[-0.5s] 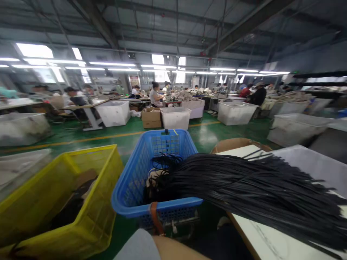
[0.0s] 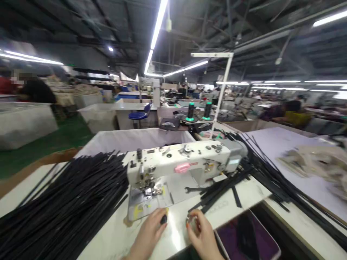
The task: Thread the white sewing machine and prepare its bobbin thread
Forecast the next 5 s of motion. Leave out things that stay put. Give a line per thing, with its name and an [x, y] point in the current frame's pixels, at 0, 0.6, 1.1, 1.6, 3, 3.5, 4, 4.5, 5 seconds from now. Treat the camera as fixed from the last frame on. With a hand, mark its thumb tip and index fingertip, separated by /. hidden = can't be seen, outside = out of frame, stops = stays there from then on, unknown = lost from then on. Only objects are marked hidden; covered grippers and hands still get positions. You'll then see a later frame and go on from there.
empty metal bobbin: [189, 220] hidden hidden [201, 194] [182, 149] [188, 151] stops
bobbin wound with black thread: [187, 149] [187, 150] [187, 150] [177, 180] hidden [176, 176] [184, 176] hidden hidden
left hand: [166, 223]/[167, 213] [194, 151]/[197, 149] [190, 150]/[191, 152] [182, 180]/[184, 180] unknown

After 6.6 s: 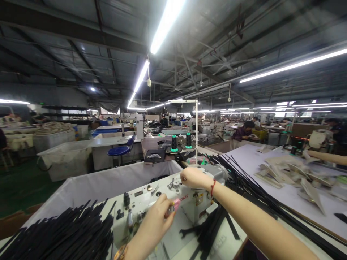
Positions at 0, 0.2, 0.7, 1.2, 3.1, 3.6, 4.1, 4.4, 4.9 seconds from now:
right hand: [183, 180]/[183, 182] [176, 177]/[175, 179] [174, 178]/[174, 180] [175, 181]/[174, 183] [182, 178]/[182, 180] [184, 181]/[182, 183] [183, 186]/[181, 187] [180, 179]/[175, 175] [182, 182]/[178, 180]

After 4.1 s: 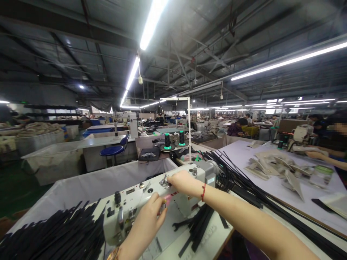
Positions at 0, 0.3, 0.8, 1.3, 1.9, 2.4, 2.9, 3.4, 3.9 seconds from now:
bobbin wound with black thread: [163, 206] [163, 205] [162, 206] [162, 207] [161, 206] [162, 206] [162, 197] [164, 198] [156, 226]
left hand: [163, 208]/[167, 207] [162, 208]/[167, 207] [162, 209]/[165, 207] [163, 208]/[166, 207] [163, 207]/[165, 207] [164, 206]/[167, 205] [166, 199]/[165, 198] [167, 200]/[167, 199] [157, 233]/[160, 221]
right hand: [174, 182]/[173, 182] [172, 175]/[167, 172] [174, 178]/[170, 177] [177, 166]/[178, 165] [182, 153]/[184, 159] [181, 160]/[184, 155] [181, 191]/[183, 187] [171, 184]/[174, 184] [170, 225]/[165, 211]

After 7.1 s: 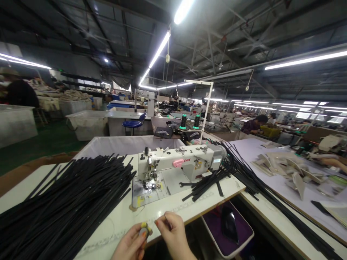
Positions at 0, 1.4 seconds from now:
bobbin wound with black thread: [144, 231] [116, 256]
left hand: [147, 230]/[149, 227] [113, 254]/[114, 251]
right hand: [157, 219]/[160, 231] [161, 220]/[159, 220]

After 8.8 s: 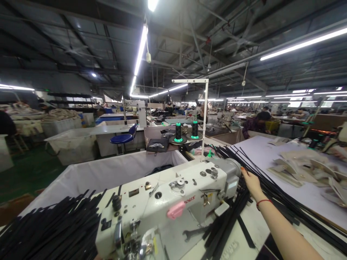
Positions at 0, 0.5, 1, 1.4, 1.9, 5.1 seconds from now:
sewing machine handwheel: [237, 170] [237, 172] [229, 173] [229, 173] [229, 173] hidden
black strap: hidden hidden [98, 250] [95, 250] [95, 249] [108, 239]
right hand: [241, 169]/[240, 175] [237, 182]/[236, 181] outside outside outside unknown

